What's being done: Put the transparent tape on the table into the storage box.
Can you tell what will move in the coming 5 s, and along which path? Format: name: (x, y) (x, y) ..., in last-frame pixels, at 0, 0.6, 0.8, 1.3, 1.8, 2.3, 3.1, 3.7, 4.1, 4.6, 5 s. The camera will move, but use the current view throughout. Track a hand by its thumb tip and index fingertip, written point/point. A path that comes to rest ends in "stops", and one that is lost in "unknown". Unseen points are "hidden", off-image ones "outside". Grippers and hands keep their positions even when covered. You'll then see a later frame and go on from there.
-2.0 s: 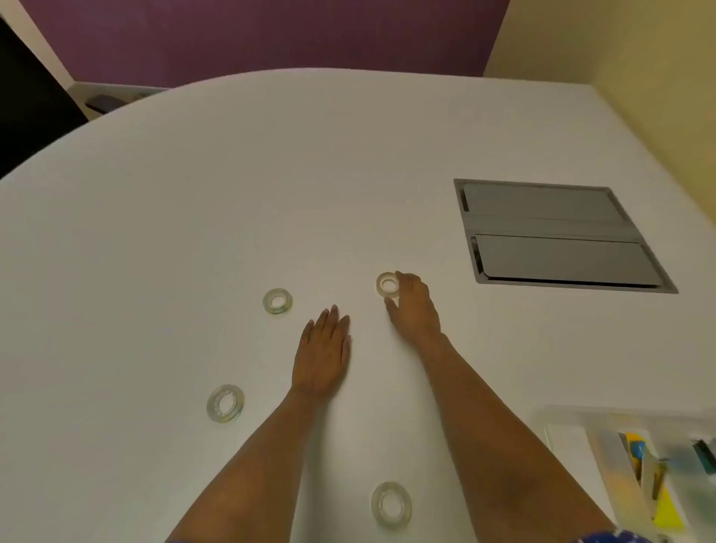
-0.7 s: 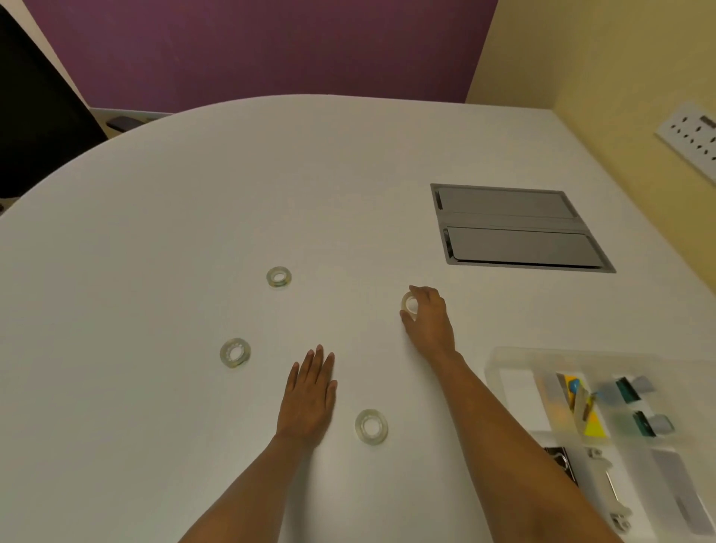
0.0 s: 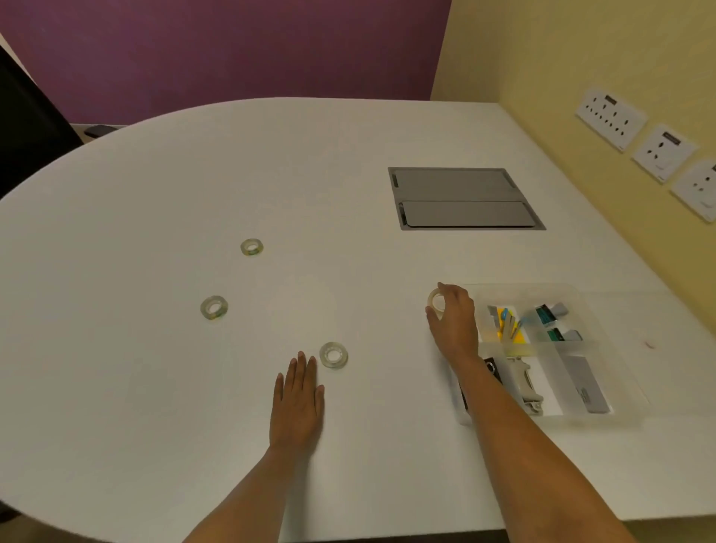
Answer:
clear tape roll with beige core: (439, 301) (451, 311) stops
clear tape roll with green core: (252, 246) (252, 246) (252, 246) (252, 246) (252, 246) (252, 246) (252, 246) (249, 244) (253, 242) (289, 249) (367, 276)
left hand: (318, 388)/(307, 357) (379, 380)/(376, 361) (385, 366)/(383, 354) (387, 361)/(386, 351) (388, 361)/(386, 351) (377, 339)/(376, 339) (242, 260)/(243, 255) (214, 252)/(216, 243) (212, 253)/(215, 245) (234, 274)/(241, 264) (298, 297)/(298, 284)
right hand: (432, 308)/(441, 284) (446, 318)/(454, 297) (443, 321)/(450, 301) (447, 327)/(456, 307) (445, 323)/(455, 304) (451, 304)/(455, 288) (305, 249)/(310, 235) (241, 249)/(256, 232) (247, 247)/(257, 231) (282, 254)/(294, 236) (359, 282)/(371, 261)

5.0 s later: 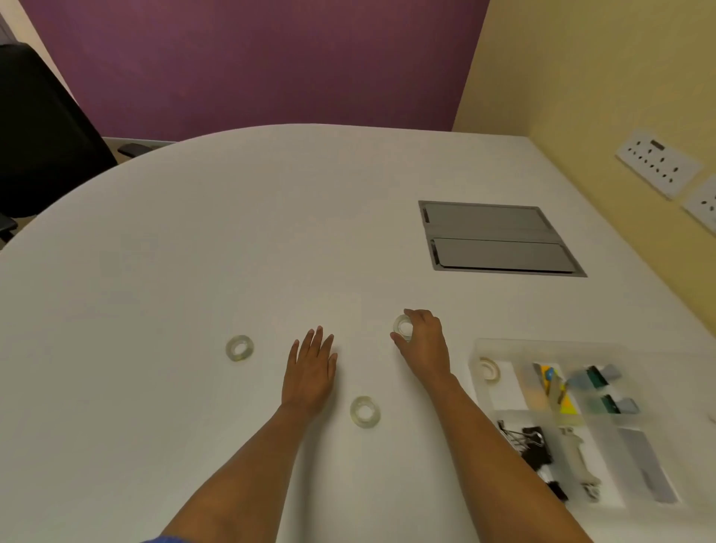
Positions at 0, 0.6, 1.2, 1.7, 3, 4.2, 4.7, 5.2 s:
clear tape roll with green core: (404, 327) (509, 366) (489, 368) (494, 371) stops
clear tape roll: (365, 412) (365, 412) (365, 412) (365, 412) (363, 410) (503, 367) (490, 383) (492, 387)
left hand: (333, 352)/(329, 330) (451, 406)/(430, 374) (456, 418)/(435, 382) (452, 409)/(429, 380) (327, 429)/(317, 392) (398, 423)/(382, 386) (414, 422)/(392, 386) (405, 423)/(384, 386)
right hand: (395, 333)/(407, 310) (500, 375)/(508, 350) (488, 376)/(491, 351) (493, 368)/(489, 353) (339, 424)/(358, 388) (496, 377)/(504, 351) (486, 398)/(484, 368) (487, 365)/(484, 349)

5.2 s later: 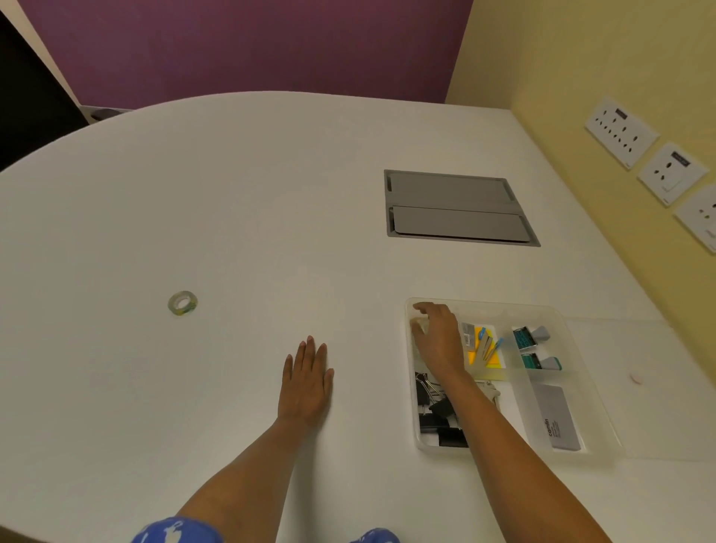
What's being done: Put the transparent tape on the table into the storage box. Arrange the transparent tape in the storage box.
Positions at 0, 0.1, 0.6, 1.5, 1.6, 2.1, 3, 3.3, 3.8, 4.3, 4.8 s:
clear tape roll with green core: (182, 302) (182, 302) (182, 302) (182, 302) (183, 302) (196, 293) (403, 300) (445, 320) (437, 332) stops
left hand: (327, 371)/(319, 340) (316, 370)/(309, 339) (230, 361)/(235, 331) (150, 331)/(155, 315) (151, 330)/(154, 313) (148, 325)/(153, 312) (312, 356)/(300, 333) (355, 362)/(339, 338) (389, 340)/(379, 330) (427, 329)/(426, 320) (436, 334)/(430, 331)
right hand: (416, 322)/(416, 307) (404, 313)/(405, 299) (310, 303)/(312, 290) (179, 308)/(198, 284) (170, 311)/(193, 284) (187, 301)/(200, 277) (393, 306)/(407, 283) (436, 330)/(445, 305) (438, 336)/(439, 314) (450, 321)/(438, 311) (452, 323)/(438, 315)

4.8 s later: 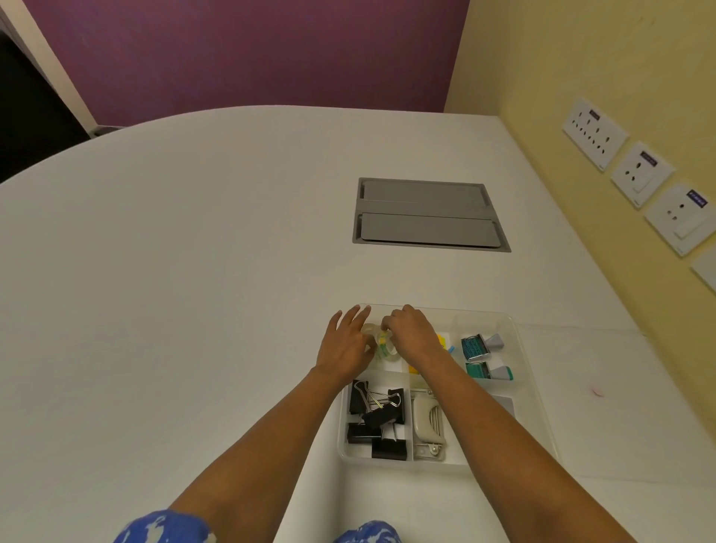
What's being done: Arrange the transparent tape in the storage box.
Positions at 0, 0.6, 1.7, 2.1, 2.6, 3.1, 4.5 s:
clear tape roll with green core: (385, 343) (381, 340) (375, 339) (384, 319) (390, 319) hidden (390, 336)
right hand: (399, 329)/(387, 322) (397, 336)/(390, 332) (376, 337)/(384, 331) (385, 325)/(388, 326) (391, 323)/(394, 323) (390, 338)/(392, 325) (405, 327)/(391, 318)

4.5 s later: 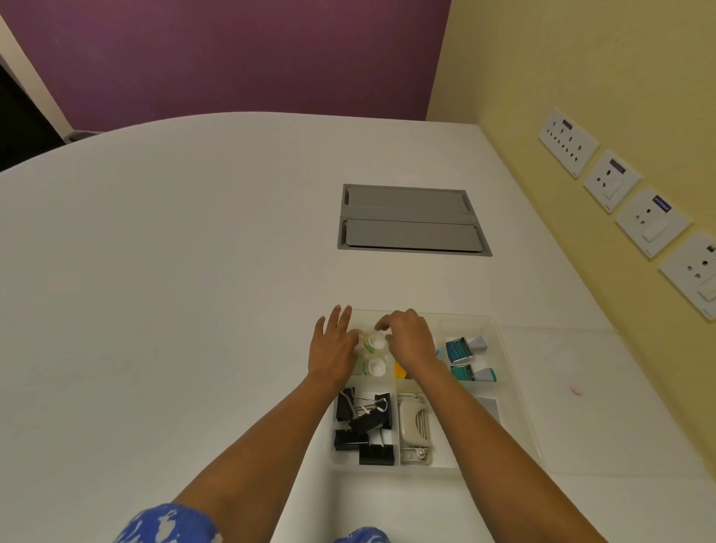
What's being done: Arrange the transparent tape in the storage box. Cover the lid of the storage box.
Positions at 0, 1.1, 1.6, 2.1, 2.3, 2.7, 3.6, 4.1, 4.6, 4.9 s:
clear plastic lid with red dot: (580, 394) (580, 394) (580, 394) (580, 394) (580, 394) (580, 394) (580, 394) (580, 394) (565, 400) (569, 414)
left hand: (358, 344)/(357, 334) (364, 344)/(360, 332) (358, 351)/(359, 339) (351, 339)/(349, 322) (346, 338)/(344, 319) (331, 348)/(331, 330) (509, 345)/(499, 324) (552, 357)/(539, 332) (518, 333)/(522, 323) (519, 332)/(526, 327)
right hand: (390, 332)/(376, 323) (374, 342)/(365, 336) (372, 355)/(365, 354) (379, 334)/(371, 324) (380, 337)/(375, 323) (374, 350)/(372, 331) (556, 347)/(556, 331) (618, 371)/(624, 349) (602, 346)/(605, 326) (595, 343)/(593, 322)

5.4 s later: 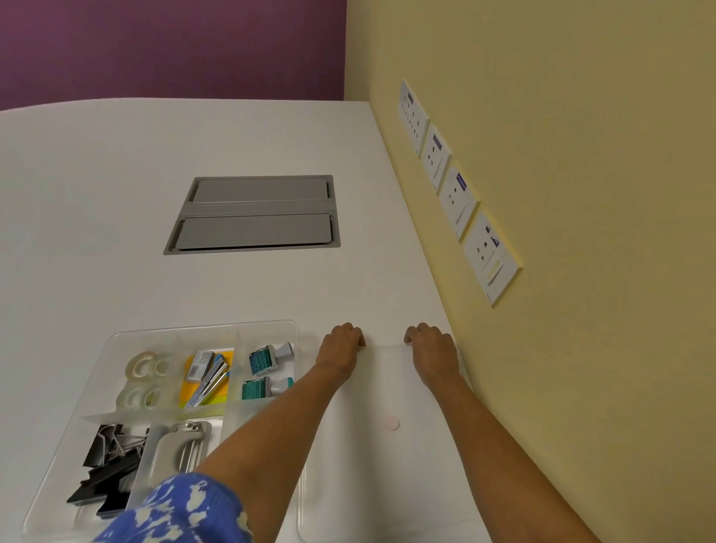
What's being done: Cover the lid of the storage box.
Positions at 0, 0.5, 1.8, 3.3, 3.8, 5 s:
clear plastic lid with red dot: (392, 431) (402, 454) outside (222, 457) (205, 415) (216, 414)
left hand: (352, 344)/(359, 342) (357, 354)/(368, 347) outside/(402, 533) (56, 403)/(52, 385) (71, 357)/(81, 346) (99, 329)/(108, 335)
right hand: (427, 346)/(410, 335) (432, 363)/(420, 349) outside (380, 452)/(374, 409) (308, 379)/(323, 369) (296, 326)/(303, 328)

